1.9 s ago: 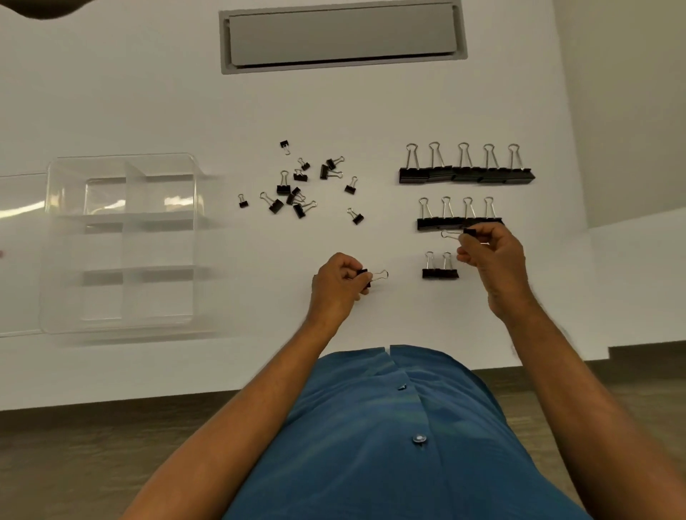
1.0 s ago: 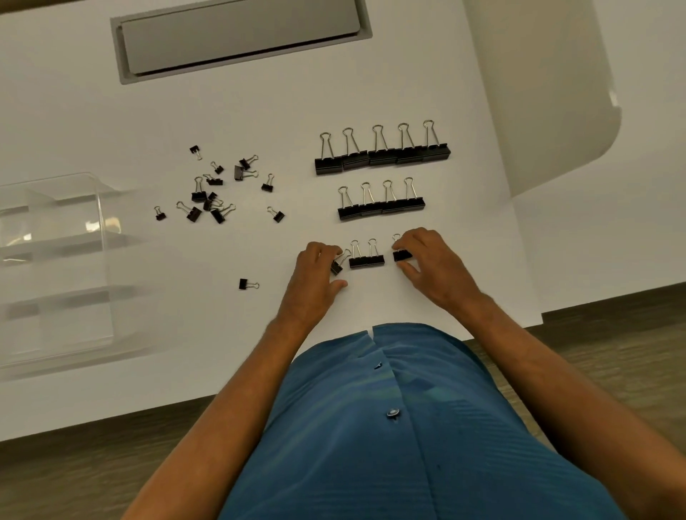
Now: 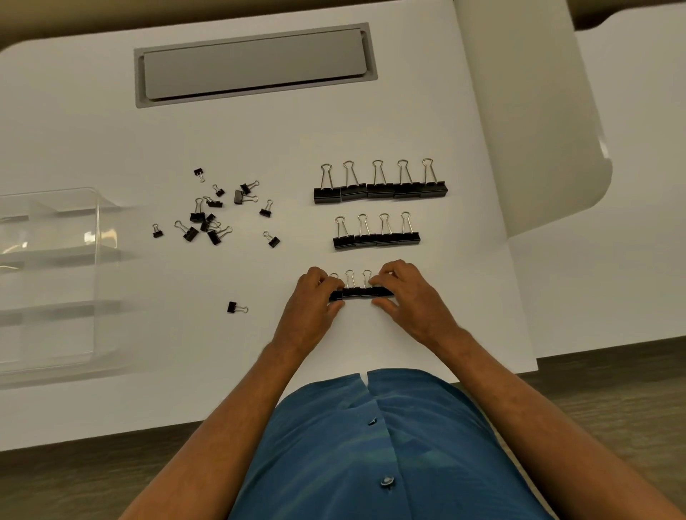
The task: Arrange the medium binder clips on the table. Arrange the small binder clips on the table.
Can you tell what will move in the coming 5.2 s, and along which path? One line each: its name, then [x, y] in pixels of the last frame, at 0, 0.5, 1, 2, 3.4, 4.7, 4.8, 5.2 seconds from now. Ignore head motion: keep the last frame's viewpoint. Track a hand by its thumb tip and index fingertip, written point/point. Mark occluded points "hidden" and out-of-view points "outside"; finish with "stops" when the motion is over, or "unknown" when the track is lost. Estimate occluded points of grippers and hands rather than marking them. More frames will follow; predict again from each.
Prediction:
medium black binder clip: [337, 293] [350, 289] stops
medium black binder clip: [385, 291] [396, 285] [403, 285] stops
medium black binder clip: [350, 289] [364, 287] [371, 285] stops
medium black binder clip: [368, 288] [380, 285] [387, 284] stops
small black binder clip: [197, 215] [197, 215] [197, 215] [197, 215] [202, 237] [362, 321] stops
small black binder clip: [214, 204] [214, 204] [214, 204] [214, 204] [290, 296] [376, 321] stops
left hand: [342, 303]/[340, 284] [355, 297]/[354, 283] [364, 295]/[361, 278] [188, 259]/[187, 247] [201, 250]/[204, 235] [365, 328]/[365, 317] stops
right hand: [376, 302]/[375, 280] [388, 295]/[387, 280] [394, 297]/[397, 277] [245, 254]/[240, 240] [284, 308]/[283, 298] [375, 330]/[376, 318] stops

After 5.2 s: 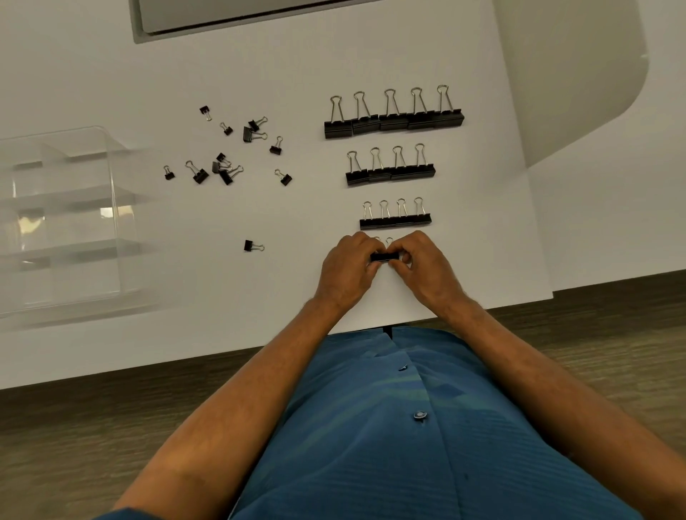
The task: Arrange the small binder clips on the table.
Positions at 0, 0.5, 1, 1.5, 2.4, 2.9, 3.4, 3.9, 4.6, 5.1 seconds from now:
small black binder clip: [199, 175] [199, 175] [199, 175] [203, 178] [203, 177] [203, 178] [202, 183] [265, 241] [354, 259] [357, 257]
small black binder clip: [227, 177] [227, 177] [227, 177] [224, 177] hidden hidden hidden hidden hidden [440, 255]
small black binder clip: [249, 135] [249, 135] [249, 135] [249, 135] [249, 135] [240, 147] [239, 156] [285, 225] [409, 256] [406, 252]
left hand: [380, 261]/[380, 250] [345, 248]/[346, 235] [209, 196]/[207, 184] [202, 181]/[201, 171] [203, 180]/[199, 172] [204, 179]/[200, 172] [205, 187]/[202, 180] [269, 245]/[269, 236] [357, 265]/[358, 255] [361, 263]/[360, 251]
right hand: [390, 262]/[391, 250] [381, 253]/[379, 241] [270, 219]/[264, 202] [219, 194]/[219, 170] [239, 148]/[240, 144] [235, 151]/[229, 142] [242, 164]/[233, 160] [285, 235]/[276, 222] [420, 264]/[405, 257] [436, 263]/[430, 243]

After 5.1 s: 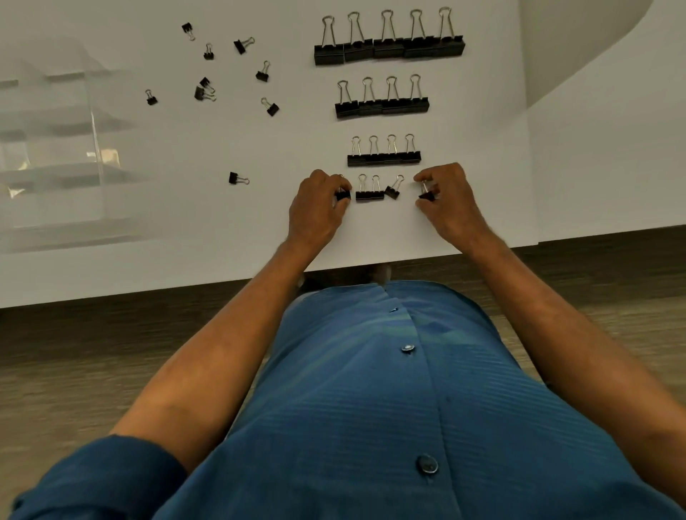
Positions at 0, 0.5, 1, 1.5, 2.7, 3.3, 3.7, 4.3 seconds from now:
small black binder clip: [343, 194] [345, 195] [347, 195] [350, 196] [358, 199] stops
small black binder clip: [427, 194] [422, 193] [409, 196] stops
left hand: [346, 200]/[346, 188] [349, 201]/[348, 189] [354, 204]/[350, 188] [360, 202]/[354, 187] [367, 206]/[361, 194] [351, 203]/[343, 193] [266, 185]/[264, 180] [186, 143]/[184, 136]
right hand: [422, 203]/[418, 181] [414, 200]/[422, 191] [399, 203]/[407, 186] [399, 201]/[398, 188] [403, 203]/[400, 191] [387, 193]/[388, 181] [325, 172]/[319, 165] [258, 154]/[252, 136]

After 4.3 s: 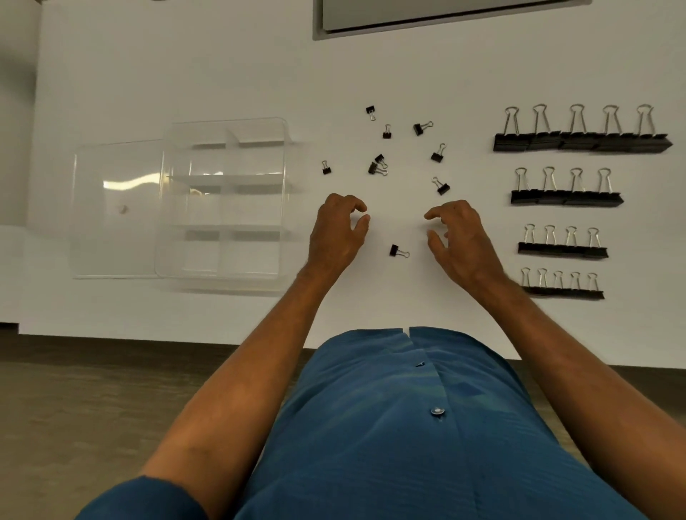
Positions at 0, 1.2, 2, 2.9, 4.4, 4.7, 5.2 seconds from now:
small black binder clip: [374, 168] [384, 219] [399, 231] stops
small black binder clip: [396, 251] [412, 231] stops
small black binder clip: [437, 155] [437, 155] [437, 155] [437, 155] [372, 223] [376, 230] [383, 232]
small black binder clip: [420, 129] [420, 129] [420, 129] [420, 129] [420, 128] [434, 176] [424, 222]
left hand: [363, 216]/[360, 209] [392, 225]/[378, 220] [400, 235]/[391, 229] [430, 161]/[422, 155] [375, 226]/[363, 222] [379, 234]/[367, 227] [386, 237]/[373, 229]
right hand: [431, 234]/[428, 216] [417, 238]/[409, 224] [414, 237]/[408, 225] [446, 201]/[443, 190] [422, 131]/[421, 127] [439, 182]/[431, 176] [429, 226]/[426, 217]

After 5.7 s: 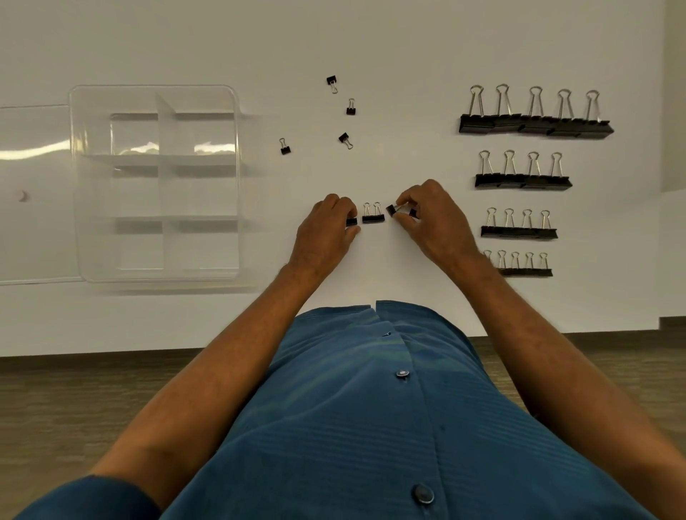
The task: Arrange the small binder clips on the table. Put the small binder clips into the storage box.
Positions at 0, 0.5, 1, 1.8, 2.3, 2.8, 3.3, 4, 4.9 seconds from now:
tiny black binder clip: [331, 81] [331, 81] [331, 81] [331, 81] [331, 81] [331, 81] [347, 126] hidden hidden
left hand: [356, 228]/[350, 217] [358, 225]/[353, 217] [363, 225]/[357, 214] [365, 223]/[361, 215] [359, 205]/[351, 193] [311, 170]/[301, 143] [311, 156]/[319, 144] [329, 176]/[331, 174] [336, 183]/[337, 178]
right hand: [397, 215]/[402, 204] [400, 220]/[395, 214] [401, 225]/[401, 208] [394, 225]/[396, 218] [394, 211]/[397, 197] [334, 125]/[342, 77] [361, 144]/[347, 123] [393, 159]/[385, 160] [334, 182]/[324, 176]

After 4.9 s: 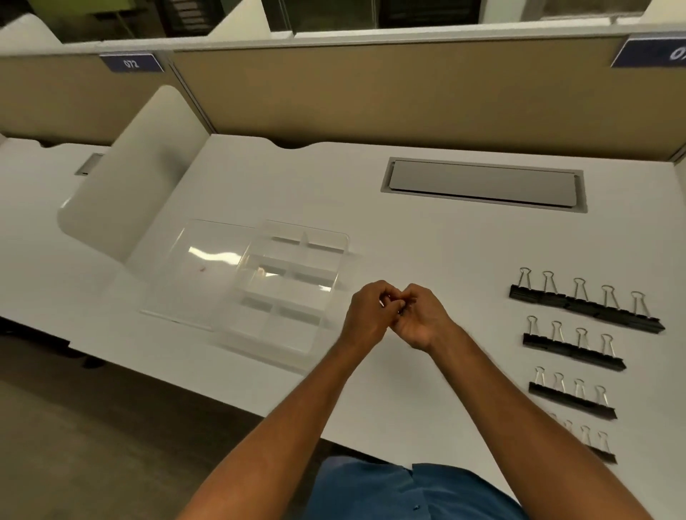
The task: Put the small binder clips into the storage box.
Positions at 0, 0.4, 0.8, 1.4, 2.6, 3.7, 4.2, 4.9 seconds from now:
small black binder clip: hidden hidden hidden hidden [444, 351] [429, 346] [395, 336] [313, 268]
small black binder clip: [415, 346] [415, 346] hidden hidden [427, 347] [390, 344] [379, 321] [314, 268]
left hand: [398, 300]/[399, 297] [306, 261]/[305, 252] [295, 282]/[288, 256] [294, 282]/[289, 257] [419, 348]/[423, 347] [390, 352]/[395, 345] [375, 323]/[380, 317] [280, 279]/[273, 264]
right hand: [397, 300]/[390, 294] [347, 252]/[343, 244] [314, 250]/[311, 250] [329, 247]/[317, 246] [455, 358]/[447, 356] [434, 355]/[431, 351] [387, 318]/[375, 316] [297, 255]/[295, 252]

